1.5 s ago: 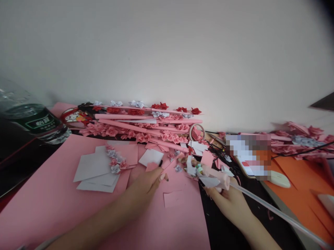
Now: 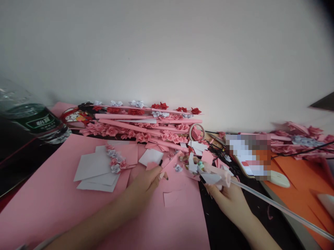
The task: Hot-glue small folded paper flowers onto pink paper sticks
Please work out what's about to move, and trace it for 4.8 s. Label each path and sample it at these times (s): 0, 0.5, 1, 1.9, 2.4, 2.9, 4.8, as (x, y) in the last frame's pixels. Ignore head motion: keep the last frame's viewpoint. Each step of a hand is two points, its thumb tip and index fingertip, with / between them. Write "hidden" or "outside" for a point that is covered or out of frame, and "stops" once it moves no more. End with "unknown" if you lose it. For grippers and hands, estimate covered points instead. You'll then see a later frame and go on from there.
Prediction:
right hand: (206, 178)/(206, 188) (208, 177)/(208, 188) (207, 177)/(205, 183) (206, 178)/(205, 185) (207, 177)/(204, 182) (206, 177)/(202, 181) (209, 174)/(204, 176)

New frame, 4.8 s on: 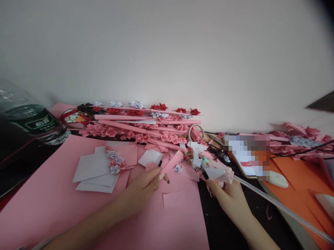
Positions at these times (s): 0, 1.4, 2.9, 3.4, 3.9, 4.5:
pink hot glue gun: (214, 169) (218, 158) stops
tapered pink paper stick: (170, 165) (163, 160) (173, 171) (175, 171) (175, 172) (168, 164)
small white paper flower: hidden (190, 161) (185, 163) (186, 165) (186, 164) (174, 150)
left hand: (161, 175)/(166, 183) (159, 170)/(158, 180) (167, 179)/(176, 166) (166, 188)/(171, 184) (168, 183)/(172, 177) (169, 173)/(169, 177)
right hand: (208, 175)/(204, 177) (209, 156)/(203, 155) (193, 166)/(189, 168) (194, 167)/(189, 168) (193, 166)/(189, 168) (203, 163)/(202, 167)

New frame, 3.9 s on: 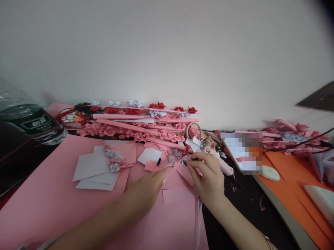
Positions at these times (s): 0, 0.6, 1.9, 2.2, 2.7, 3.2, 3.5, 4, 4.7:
tapered pink paper stick: (174, 168) (167, 161) (154, 152) (150, 150) (156, 154) stops
small white paper flower: (184, 160) (172, 147) (154, 137) (149, 136) (158, 140) stops
small pink paper scrap: (186, 175) (186, 175) (186, 175) (186, 175) (186, 175) (181, 164) (204, 140) (217, 146) (217, 146)
left hand: (167, 179)/(170, 173) (168, 169)/(168, 173) (153, 164)/(153, 164) (150, 163)/(151, 161) (154, 165)/(156, 166) stops
right hand: (191, 162)/(187, 163) (200, 159)/(199, 162) (195, 160)/(189, 160) (194, 160)/(190, 152) (202, 159)/(199, 159) (186, 166)/(184, 168) (208, 147)/(208, 149) (234, 137)/(230, 144) (221, 161)/(218, 151)

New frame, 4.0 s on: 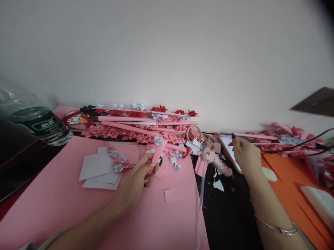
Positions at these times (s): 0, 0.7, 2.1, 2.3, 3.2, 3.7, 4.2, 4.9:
pink hot glue gun: (214, 159) (213, 158) (206, 162) (206, 161) (206, 160) (206, 161) (206, 160) (209, 155)
tapered pink paper stick: (157, 154) (157, 155) (167, 168) stops
small white paper flower: (159, 140) (159, 141) (172, 150) stops
left hand: (156, 165)/(157, 166) (155, 166)/(157, 167) (171, 173)/(170, 171) (171, 173)/(171, 172) (171, 173)/(171, 171) (171, 173)/(171, 170) (171, 173)/(170, 172) (171, 174)/(170, 175)
right hand: (232, 139)/(228, 146) (220, 162)/(217, 153) (200, 169)/(199, 170) (200, 169)/(199, 171) (201, 168)/(202, 173) (200, 169)/(202, 176) (201, 167)/(201, 170) (204, 162)/(201, 169)

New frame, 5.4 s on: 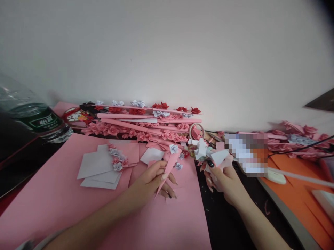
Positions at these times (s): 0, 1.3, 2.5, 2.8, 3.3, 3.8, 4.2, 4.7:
pink hot glue gun: (214, 156) (212, 156) (214, 155) (211, 160) (214, 158) (214, 159) (212, 163) (211, 162)
right hand: (208, 162)/(204, 170) (205, 163)/(203, 172) (209, 161)/(205, 170) (204, 167)/(203, 177) (206, 165)/(203, 170) (207, 165)/(202, 167) (204, 169)/(200, 170) (202, 170)/(201, 171)

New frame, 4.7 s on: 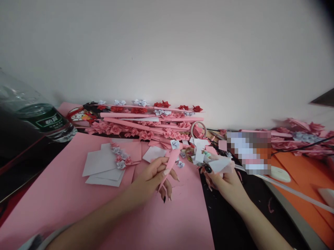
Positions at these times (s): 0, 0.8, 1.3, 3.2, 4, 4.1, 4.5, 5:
pink hot glue gun: (213, 160) (214, 159) hidden (219, 156) (216, 158) (213, 161) (215, 159) (224, 154)

